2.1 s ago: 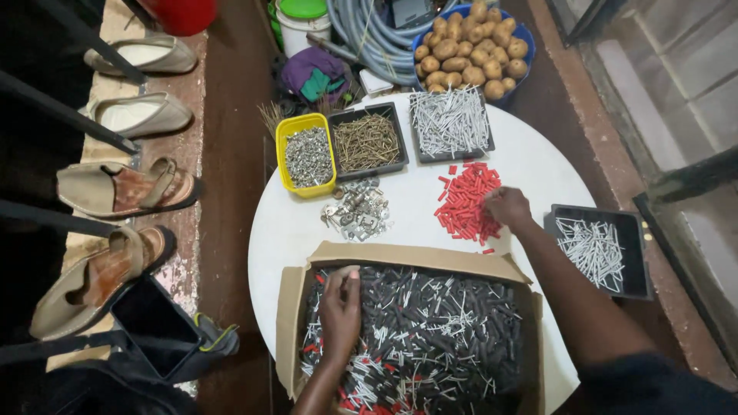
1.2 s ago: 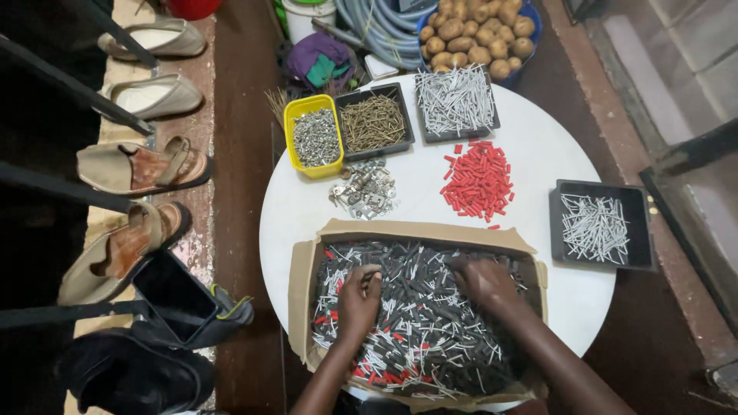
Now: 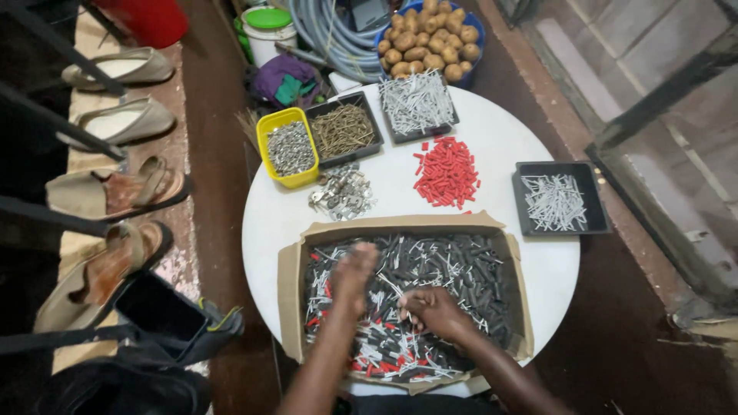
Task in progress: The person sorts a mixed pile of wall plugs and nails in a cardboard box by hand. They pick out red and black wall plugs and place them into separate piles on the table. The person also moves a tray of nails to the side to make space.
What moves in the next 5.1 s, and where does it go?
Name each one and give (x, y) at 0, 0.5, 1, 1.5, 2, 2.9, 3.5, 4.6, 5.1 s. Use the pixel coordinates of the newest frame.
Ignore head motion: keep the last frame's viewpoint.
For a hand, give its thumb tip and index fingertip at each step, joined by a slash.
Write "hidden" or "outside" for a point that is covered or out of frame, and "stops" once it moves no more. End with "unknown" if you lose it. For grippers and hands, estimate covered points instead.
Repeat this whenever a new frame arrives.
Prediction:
black tray partly filled with white nails: (560, 198) (560, 198) (545, 188) (520, 155) stops
cardboard box of mixed wall plugs and nails: (408, 303) (408, 303) (408, 303) (408, 303) (410, 288) (412, 275) stops
a few white nails: (398, 295) (545, 204) hidden hidden hidden hidden hidden hidden hidden
handful of white nails: hidden hidden hidden hidden hidden hidden (407, 264) (393, 280) (381, 267)
left hand: (368, 244)/(366, 245) (369, 275)/(366, 270) (366, 272)/(365, 270) (395, 254)/(386, 247) (400, 221)/(387, 220) (397, 257)/(395, 247) (416, 262)/(424, 269) (392, 276)/(390, 273) (376, 247)/(392, 249)
right hand: (401, 299)/(397, 309) (549, 198)/(545, 204) (554, 218)/(545, 223) (512, 186)/(523, 206) (503, 241)/(508, 226) (421, 238)/(430, 241) (417, 245)/(410, 250) (432, 243)/(427, 247) (378, 270)/(379, 259)

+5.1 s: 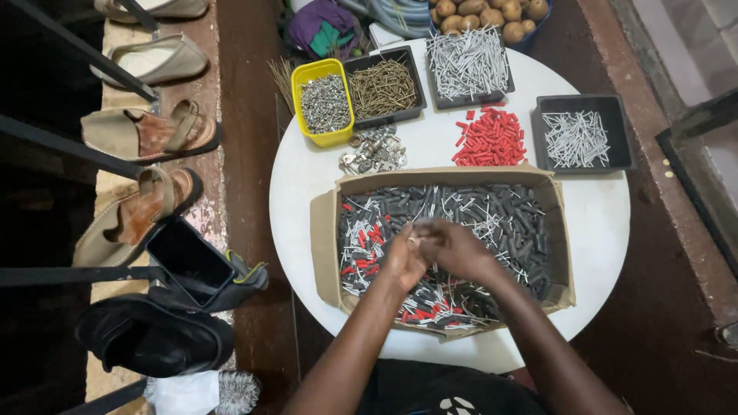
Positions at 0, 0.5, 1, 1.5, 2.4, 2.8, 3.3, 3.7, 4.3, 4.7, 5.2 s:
handful of white nails: (413, 243) (421, 246) (431, 250) (441, 253) (418, 251) (422, 263) (389, 254) (396, 257) (387, 259) (397, 259) (390, 240)
left hand: (410, 222)/(427, 226) (408, 240)/(410, 246) (443, 261)/(436, 271) (443, 238)/(449, 248) (421, 232)/(430, 240) (423, 239)/(431, 257) (378, 227)/(389, 243) (394, 234)/(404, 233) (384, 227)/(385, 249) (398, 233)/(398, 251) (417, 233)/(412, 228)
right hand: (412, 247)/(414, 235) (444, 250)/(440, 245) (444, 247)/(441, 248) (445, 221)/(446, 232) (435, 251)/(438, 240) (431, 260)/(427, 259) (448, 266)/(449, 262) (460, 249)/(467, 245) (441, 210)/(447, 212) (426, 213)/(442, 203) (425, 217)/(426, 215)

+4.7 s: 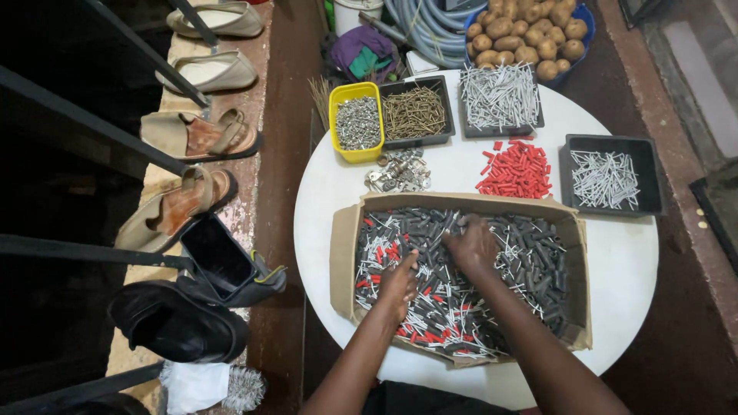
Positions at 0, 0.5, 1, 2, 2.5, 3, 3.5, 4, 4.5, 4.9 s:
handful of white nails: (411, 277) (406, 257) (433, 263) (438, 275) (438, 299) (437, 292) (393, 292) (391, 302) (393, 301) (411, 283)
left hand: (415, 251)/(413, 269) (433, 253)/(429, 248) (446, 266)/(446, 275) (457, 277)/(448, 289) (459, 302)/(450, 315) (432, 265)/(446, 270) (393, 277)/(402, 282) (379, 279)/(395, 289) (386, 267)/(396, 287) (435, 270)/(431, 268)
right hand: (444, 235)/(461, 227) (443, 238)/(444, 237) (451, 248)/(447, 245) (458, 253)/(455, 252) (508, 239)/(502, 238) (435, 280)/(441, 268) (390, 251)/(386, 248) (384, 243)/(385, 241) (393, 246)/(396, 242) (435, 264)/(434, 258)

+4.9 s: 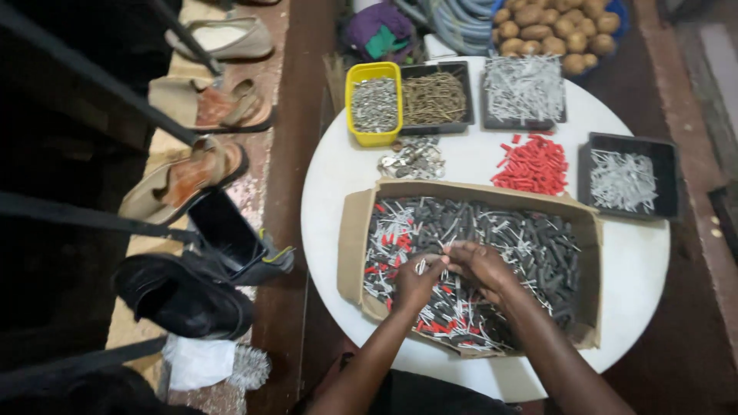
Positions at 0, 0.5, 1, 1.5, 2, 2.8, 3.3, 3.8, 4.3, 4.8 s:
handful of white nails: (422, 267) (458, 276) (451, 274) (458, 260) (472, 247) (644, 178) hidden hidden hidden hidden
left hand: (448, 256)/(443, 254) (477, 286)/(467, 288) (450, 239)/(465, 256) (453, 235)/(472, 238) (463, 236)/(480, 240) (432, 237)/(432, 237) (434, 237)/(431, 235) (431, 259)/(433, 246) (425, 278)/(423, 277) (421, 269)/(418, 266)
right hand: (448, 251)/(446, 245) (465, 259)/(465, 274) (506, 240)/(499, 247) (474, 256)/(476, 245) (473, 259)/(473, 259) (650, 165)/(655, 179) (585, 197)/(593, 189) (478, 251)/(482, 231) (445, 295)/(448, 291) (455, 294)/(450, 292)

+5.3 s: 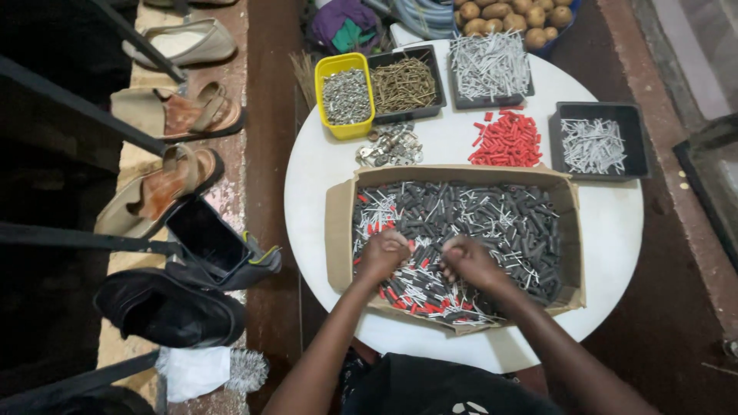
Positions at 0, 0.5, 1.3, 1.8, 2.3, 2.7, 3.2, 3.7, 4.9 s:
handful of red wall plugs: hidden hidden hidden (451, 251) (461, 243) (470, 235) (447, 242) (425, 248) hidden
left hand: (409, 254)/(410, 246) (420, 270)/(422, 262) (417, 268)/(407, 261) (404, 251)/(399, 261) (412, 262)/(409, 263) (417, 258)/(415, 259) (432, 254)/(426, 261) (418, 226)/(429, 237) (395, 298)/(387, 286)
right hand: (449, 252)/(444, 248) (415, 278)/(427, 267) (422, 278)/(433, 271) (432, 254)/(426, 250) (427, 259)/(433, 261) (469, 234)/(465, 234) (457, 234)/(451, 235) (450, 220)/(423, 216) (405, 278)/(403, 274)

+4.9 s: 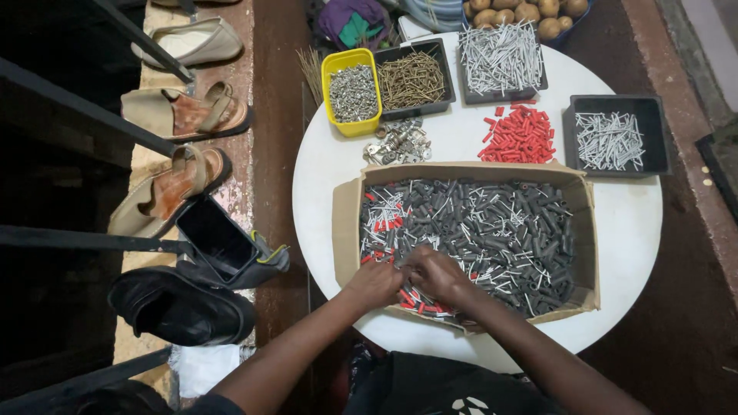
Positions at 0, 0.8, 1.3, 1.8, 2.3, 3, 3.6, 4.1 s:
handful of red wall plugs: hidden hidden (400, 282) (385, 271) (387, 270) (390, 268) (388, 271) (403, 238)
left hand: (401, 298)/(393, 286) (400, 298)/(399, 285) (413, 289)/(396, 276) (388, 247)/(394, 258) (388, 251)/(395, 254) (384, 244)/(399, 246) (379, 247)/(388, 257) (391, 219)/(409, 213)
right hand: (410, 278)/(409, 274) (416, 245)/(418, 238) (403, 246)/(409, 233) (398, 236)/(409, 231) (379, 239)/(395, 243) (405, 249)/(406, 248) (393, 218)/(399, 215) (419, 219)/(412, 205)

